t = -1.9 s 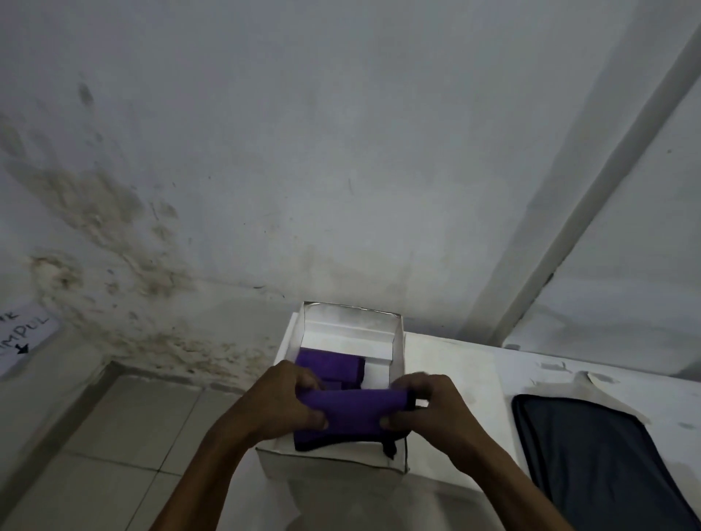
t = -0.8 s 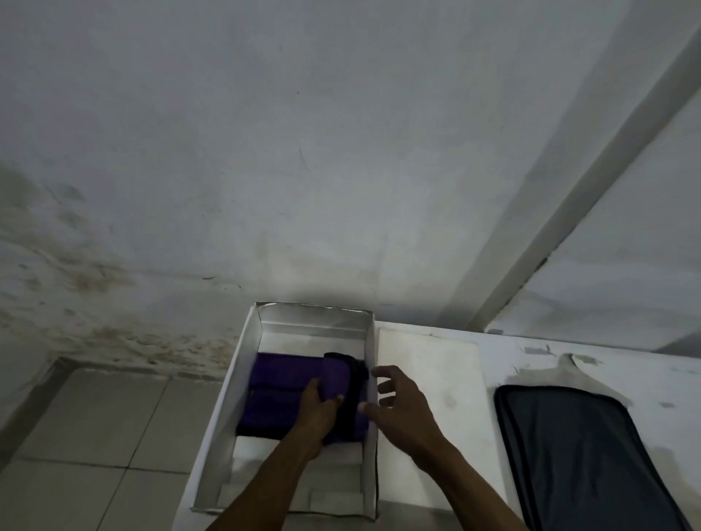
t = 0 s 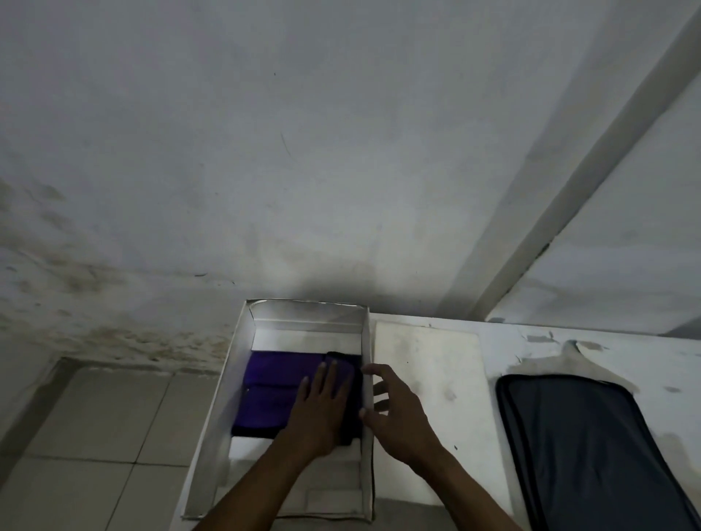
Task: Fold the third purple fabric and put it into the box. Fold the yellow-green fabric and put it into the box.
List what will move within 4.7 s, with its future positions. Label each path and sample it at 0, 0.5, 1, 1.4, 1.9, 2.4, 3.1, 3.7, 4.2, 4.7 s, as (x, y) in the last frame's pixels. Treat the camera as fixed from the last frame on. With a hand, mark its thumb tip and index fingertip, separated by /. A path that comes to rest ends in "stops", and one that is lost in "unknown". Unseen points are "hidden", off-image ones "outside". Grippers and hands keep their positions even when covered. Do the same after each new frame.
purple cloth with black trim: (346, 392) (348, 394) (347, 408) (345, 421) stops
yellow-green cloth with grey back: (589, 454) (589, 454) (589, 454) (589, 454) (589, 454) (602, 483) (597, 480) (624, 491) (625, 512) (619, 521)
left hand: (345, 427)/(349, 367) (348, 424)/(349, 370) (363, 389)/(369, 376) (496, 448)/(510, 439) (591, 469)/(592, 463) (554, 430)/(534, 409) (530, 399)/(530, 394) (572, 450)/(581, 446) outside outside
right hand: (362, 409)/(361, 369) (364, 412)/(363, 367) (429, 449)/(433, 413) (552, 500)/(549, 479) (653, 495)/(649, 482) (654, 443)/(649, 431) (629, 397)/(630, 396) (694, 457)/outside outside outside

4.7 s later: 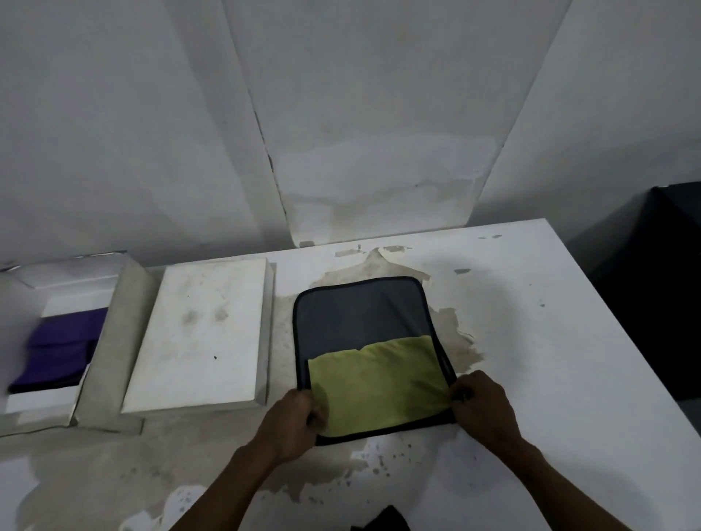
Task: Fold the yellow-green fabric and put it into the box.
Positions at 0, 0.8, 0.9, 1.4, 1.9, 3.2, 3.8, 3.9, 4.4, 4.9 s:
yellow-green cloth with grey back: (379, 386) (375, 383) (373, 380) (376, 380) (314, 343) outside outside outside outside outside
left hand: (311, 423)/(323, 423) (315, 357)/(308, 363) (312, 351)/(306, 360) (325, 365)/(314, 336) (284, 313)/(294, 286) outside outside outside outside outside
right hand: (455, 403)/(450, 398) (426, 347)/(436, 346) (428, 343)/(435, 345) (419, 333)/(424, 327) (331, 311)/(324, 283) outside outside outside outside outside

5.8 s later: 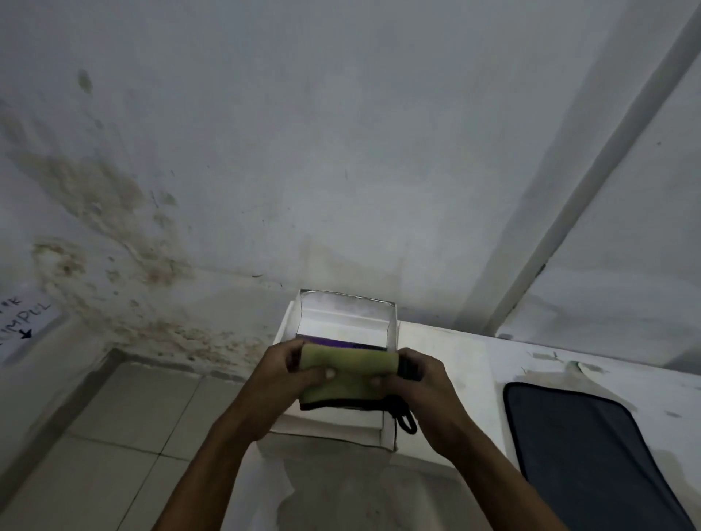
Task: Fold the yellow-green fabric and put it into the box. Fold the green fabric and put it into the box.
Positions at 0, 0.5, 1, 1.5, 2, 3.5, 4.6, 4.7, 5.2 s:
yellow-green cloth with grey back: (349, 374) (336, 389) (329, 364) (330, 349) (332, 352) (315, 352) stops
green cloth with grey back: (586, 460) (586, 460) (586, 460) (586, 460) (586, 460) (586, 460) (570, 489) (567, 489) (562, 498)
left hand: (333, 374)/(332, 361) (321, 389)/(311, 366) (316, 369)/(307, 352) (315, 327)/(317, 327) (320, 383)/(317, 365) (502, 406)/(510, 404) (530, 405)/(525, 395) (532, 403)/(518, 381) (523, 395)/(514, 384)
right hand: (372, 386)/(377, 375) (358, 384)/(366, 368) (353, 352)/(359, 341) (342, 354)/(351, 344) (344, 351)/(354, 340) (543, 433)/(539, 427) (639, 425)/(633, 413) (627, 417)/(630, 403) (611, 414)/(618, 408)

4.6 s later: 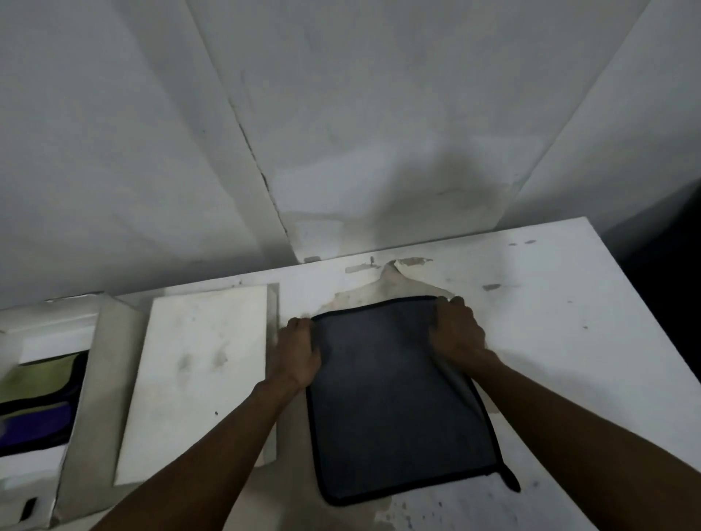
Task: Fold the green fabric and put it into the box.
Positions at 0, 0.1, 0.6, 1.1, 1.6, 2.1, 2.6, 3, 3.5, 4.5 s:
green cloth with grey back: (394, 396) (395, 396) (393, 405) (391, 391) (395, 401) (396, 410) (400, 417) (399, 421) (399, 418) (401, 397)
left hand: (315, 346)/(315, 333) (323, 339)/(313, 316) (323, 328)/(315, 318) (321, 318)/(319, 314) (320, 402)/(327, 396) (323, 478)/(341, 474) (315, 442)/(325, 428) (322, 400)/(314, 399) (331, 417)/(322, 420) (402, 406)/(392, 413)
right hand: (434, 325)/(435, 310) (428, 317)/(437, 296) (423, 313)/(432, 302) (448, 299)/(442, 296) (486, 377)/(474, 374) (509, 463)/(496, 458) (492, 410)/(489, 402) (469, 385)/(474, 380) (460, 403)/(482, 400) (398, 397)/(397, 381)

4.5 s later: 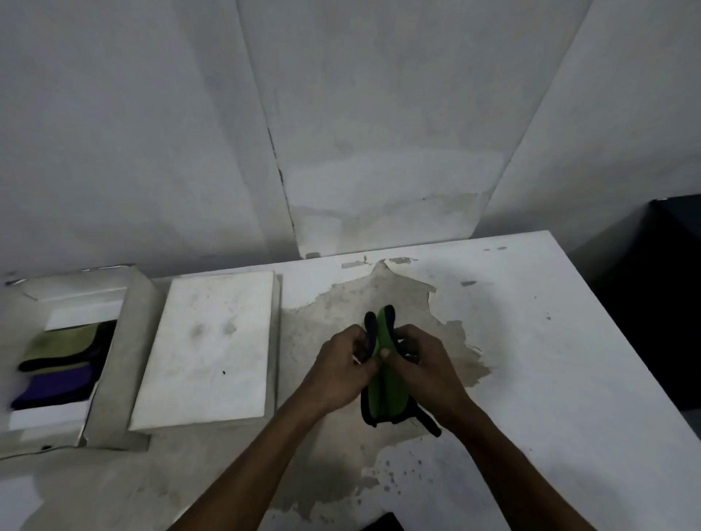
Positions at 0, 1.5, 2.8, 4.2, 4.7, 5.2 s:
green cloth with grey back: (387, 372) (331, 356) outside (2, 349) (89, 339) (82, 348)
left hand: (385, 350)/(376, 353) (306, 350)/(319, 335) outside (45, 344)/(47, 321) (114, 347)/(104, 337) (117, 360)/(110, 310)
right hand: (382, 345)/(381, 335) (374, 337)/(365, 318) (49, 430)/outside (57, 318)/(81, 298) (99, 358)/(117, 332) (91, 362)/(114, 336)

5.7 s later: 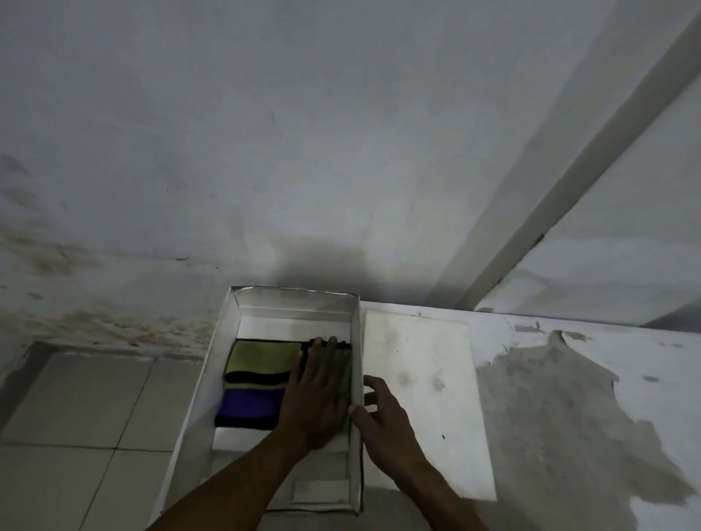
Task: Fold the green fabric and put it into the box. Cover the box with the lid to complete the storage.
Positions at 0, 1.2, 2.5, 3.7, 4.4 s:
white box lid: (425, 399) (428, 403) (433, 390) (270, 400) (274, 398)
left hand: (346, 400)/(340, 356) (418, 410)/(380, 364) (397, 379)/(367, 340) (200, 387)/(208, 375) (207, 391)/(212, 382)
right hand: (353, 402)/(354, 377) (470, 430)/(481, 430) (480, 409)/(448, 411) (332, 409)/(336, 400) (338, 407)/(348, 412)

